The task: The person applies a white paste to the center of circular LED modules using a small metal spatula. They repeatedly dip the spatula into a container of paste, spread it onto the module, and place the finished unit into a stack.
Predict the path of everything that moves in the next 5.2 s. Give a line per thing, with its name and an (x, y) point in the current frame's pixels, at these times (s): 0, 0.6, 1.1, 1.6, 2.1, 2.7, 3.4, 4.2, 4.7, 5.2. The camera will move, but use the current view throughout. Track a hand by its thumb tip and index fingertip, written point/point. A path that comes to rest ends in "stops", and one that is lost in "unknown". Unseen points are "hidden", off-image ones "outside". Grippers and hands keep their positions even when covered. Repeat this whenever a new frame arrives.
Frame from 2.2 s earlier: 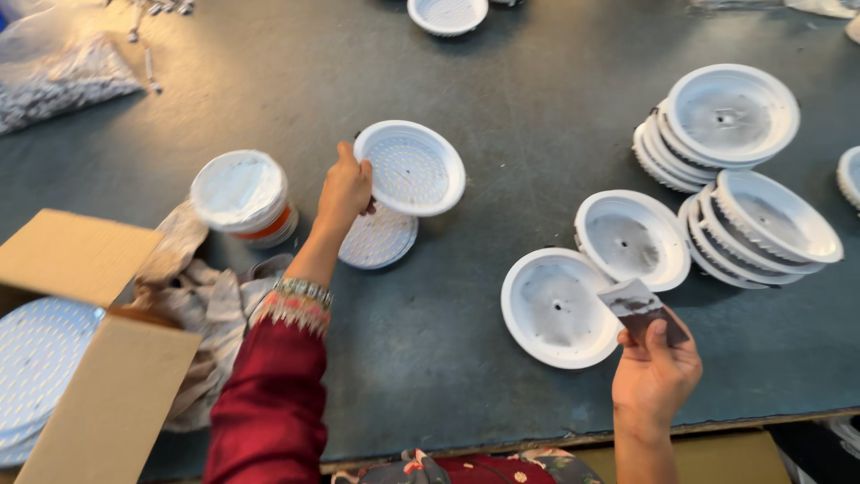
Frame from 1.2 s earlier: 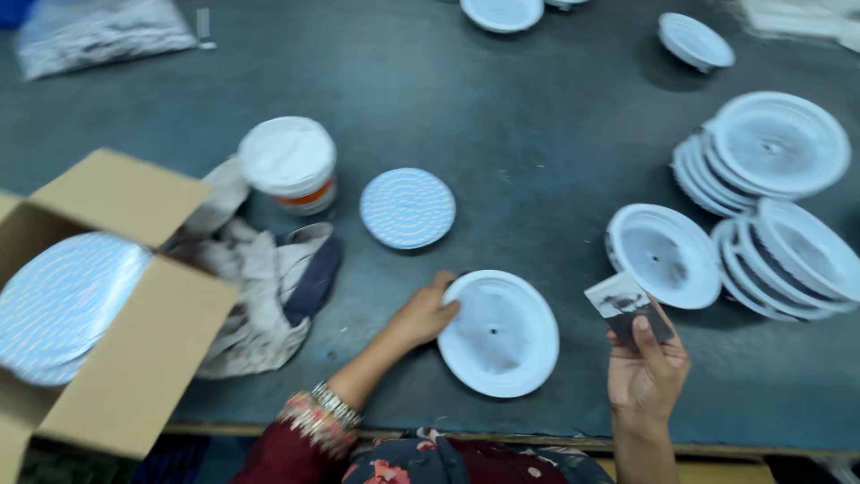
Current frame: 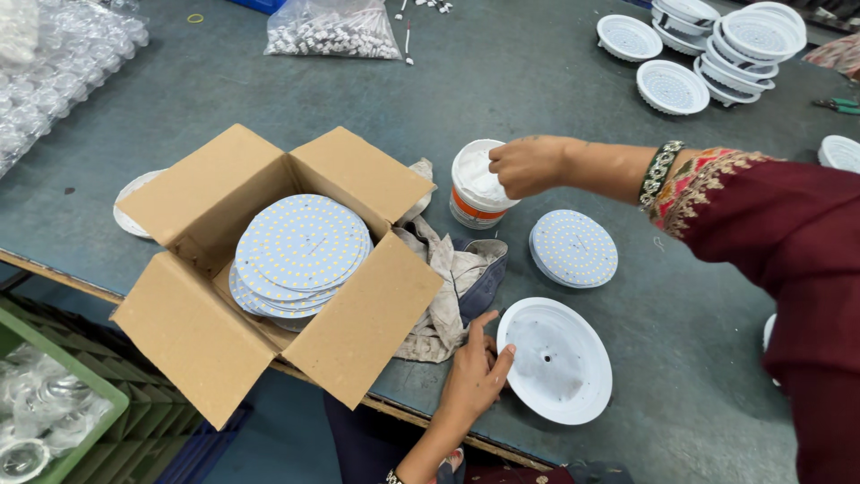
empty white round lamp housing: (554, 359) (563, 359) (562, 355) (556, 351) (568, 349) (573, 347) (578, 353) (567, 353) (568, 357) (583, 357)
small metal spatula: (490, 164) (538, 140) (540, 151) (549, 213) (576, 330) (562, 331) (562, 337) (547, 338) (546, 375) (590, 382)
left hand: (510, 348)/(493, 313) (516, 349)/(502, 318) (513, 340)/(496, 308) (504, 322)/(497, 321) (521, 343)/(505, 345) (519, 347)/(509, 347) (526, 351)/(517, 348) (522, 351)/(513, 345) (512, 350)/(508, 348) (521, 350)/(508, 344)
right hand: (528, 178)/(535, 180) (543, 145)/(539, 134) (555, 150)/(553, 144) (571, 212)/(563, 204) (594, 351)/(586, 333) (578, 365)/(559, 339) (584, 361)/(565, 337) (565, 365)/(551, 341) (571, 410)/(549, 384) (620, 413)/(599, 390)

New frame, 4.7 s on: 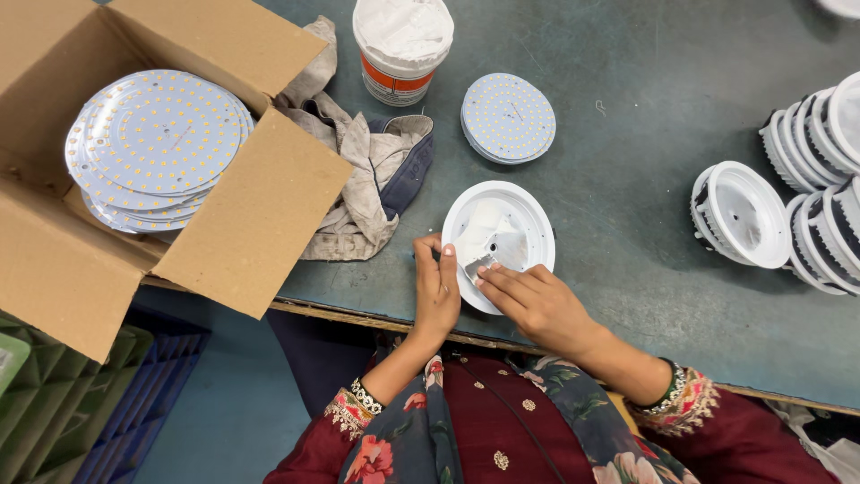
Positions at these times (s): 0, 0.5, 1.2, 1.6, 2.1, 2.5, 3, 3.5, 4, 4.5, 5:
small metal spatula: (481, 270) (526, 274) (518, 244) (519, 226) (515, 225) (518, 256) (516, 229) (509, 272) (483, 273) (458, 244) (468, 271)
left hand: (448, 249)/(444, 248) (457, 248)/(444, 244) (467, 253)/(454, 223) (466, 254)/(453, 222) (465, 253)/(451, 223) (462, 253)/(449, 225) (450, 245)/(434, 234) (445, 218)/(447, 211) (438, 217)/(445, 207) (458, 190)/(466, 197) (459, 191)/(467, 196)
right hand: (506, 303)/(483, 279) (556, 301)/(535, 280) (517, 273)/(509, 250) (540, 247)/(529, 229) (544, 248)/(524, 231) (539, 280)/(518, 262) (540, 248)/(525, 231) (537, 289)/(513, 268) (511, 290)/(486, 272) (485, 261)/(456, 249) (500, 287)/(467, 276)

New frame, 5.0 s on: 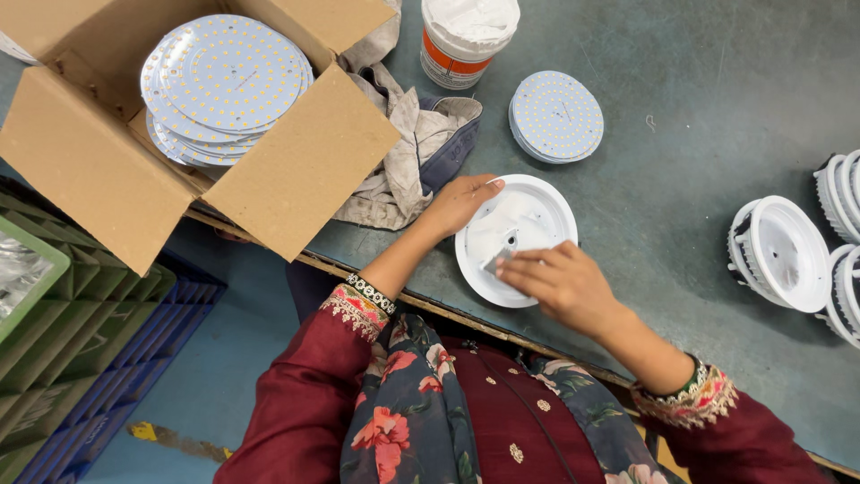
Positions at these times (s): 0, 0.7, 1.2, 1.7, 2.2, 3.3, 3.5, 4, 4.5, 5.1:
empty white round lamp housing: (516, 241) (506, 235) (519, 239) (543, 262) (545, 262) (553, 277) stops
small metal spatula: (500, 262) (529, 263) (609, 246) (565, 227) (574, 243) (623, 294) (647, 281) (553, 29) (488, 36) outside
round LED board: (556, 116) (556, 116) (556, 116) (556, 116) (556, 116) (562, 126) (560, 130) (447, 203) (416, 240) (457, 185)
left hand: (499, 183)/(505, 189) (472, 186)/(474, 183) (478, 220)/(464, 205) (512, 288)/(493, 239) (516, 290)/(493, 240) (575, 179)/(604, 97) (574, 185)/(602, 102) (418, 194)/(441, 147) (377, 239)/(417, 187) (396, 158)/(464, 141)
right hand: (529, 283)/(498, 267) (560, 282)/(541, 261) (614, 248)/(611, 234) (569, 239)/(563, 225) (591, 262)/(581, 244) (632, 301)/(629, 285) (661, 289)/(659, 273) (569, 43)/(560, 23) (506, 28)/(483, 36) outside

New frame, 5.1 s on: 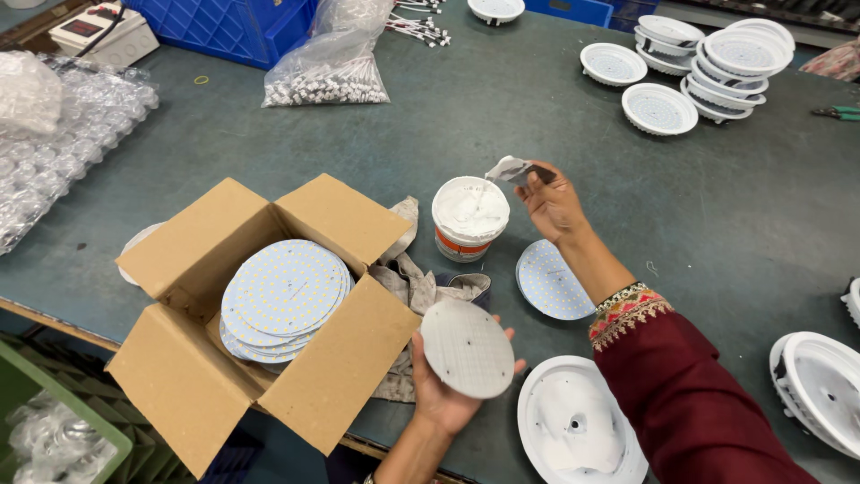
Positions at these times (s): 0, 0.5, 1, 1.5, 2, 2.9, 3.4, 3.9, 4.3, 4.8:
small metal spatula: (520, 171) (495, 207) (486, 265) (513, 298) (488, 324) (470, 378) (517, 428) (540, 407) (495, 381) (514, 372)
round LED board: (468, 348) (468, 295) (466, 308) (475, 358) (476, 360) (473, 356) (484, 372) (459, 386) (482, 411) (485, 406)
left hand: (409, 335)/(470, 306) (412, 288)/(469, 263) (416, 307)/(466, 267) (489, 405)/(456, 285) (463, 390)/(452, 288) (416, 348)/(481, 312) (418, 355)/(478, 312) (386, 369)/(445, 313) (420, 395)/(472, 317) (424, 386)/(476, 312)
right hand: (531, 175)/(530, 165) (513, 205)/(506, 199) (507, 268)/(493, 258) (518, 297)/(511, 283) (505, 341)/(491, 318) (505, 402)/(482, 389) (555, 449)/(534, 443) (577, 423)/(565, 415) (531, 405)/(514, 398) (552, 389)/(532, 389)

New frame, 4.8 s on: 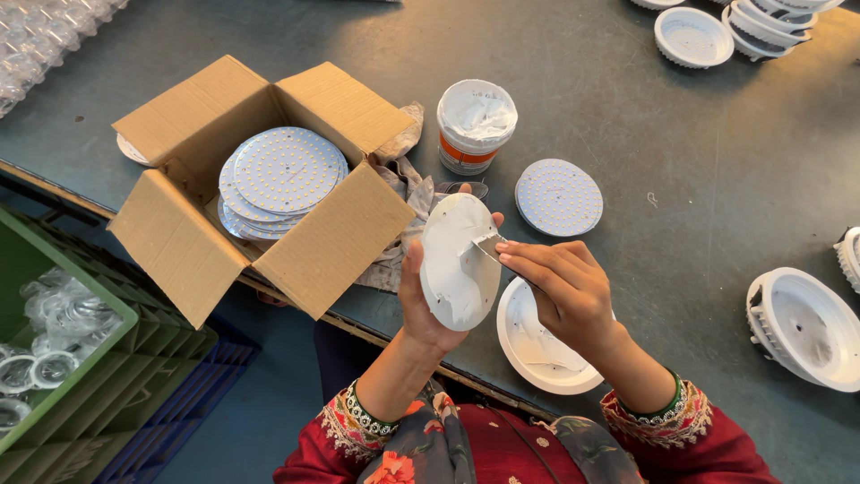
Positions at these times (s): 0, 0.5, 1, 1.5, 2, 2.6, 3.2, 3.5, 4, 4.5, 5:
small metal spatula: (492, 246) (498, 283) (494, 117) (500, 107) (495, 86) (472, 215) (489, 224) (480, 268) (502, 238) (497, 225) (489, 208)
round LED board: (460, 261) (457, 251) (444, 278) (432, 272) (448, 226) (442, 223) (456, 241) (454, 242) (465, 256) stops
left hand: (405, 242)/(462, 195) (411, 234)/(450, 189) (396, 253)/(449, 228) (387, 247)/(441, 226) (395, 206)/(451, 184) (388, 225)/(426, 169) (401, 230)/(451, 178) (410, 236)/(439, 183) (423, 262)/(455, 192) stops
right hand: (525, 266)/(505, 258) (531, 302)/(517, 287) (523, 121)/(497, 119) (525, 116)/(510, 120) (505, 94)/(494, 83) (501, 241)/(482, 219) (521, 240)/(501, 225) (510, 291)/(495, 273) (534, 253)/(518, 233) (530, 242)/(516, 222) (519, 225)/(507, 207)

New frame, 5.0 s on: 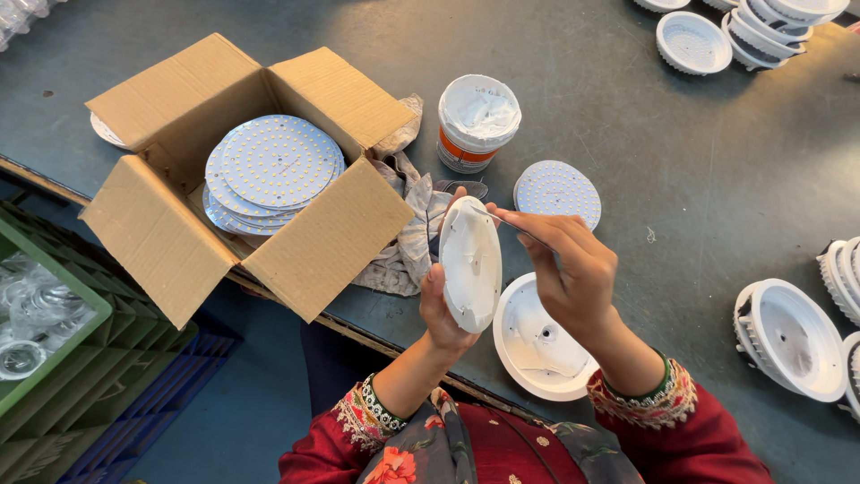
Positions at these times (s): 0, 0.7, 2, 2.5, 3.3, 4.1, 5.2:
small metal spatula: (494, 216) (501, 275) (526, 258) (487, 276) (480, 115) (495, 83) (468, 273)
round LED board: (470, 263) (460, 259) (488, 284) (471, 273) (424, 269) (420, 248) (445, 233)
left hand: (430, 267)/(460, 198) (412, 246)/(450, 193) (487, 340)/(482, 221) (439, 283)/(461, 205) (370, 251)/(426, 212) (370, 227)/(422, 196) (391, 218)/(425, 174)
right hand: (524, 235)/(513, 217) (521, 296)/(513, 284) (526, 265)/(522, 243) (518, 301)/(515, 276) (515, 117)/(481, 119) (519, 99)/(502, 93) (499, 310)/(478, 283)

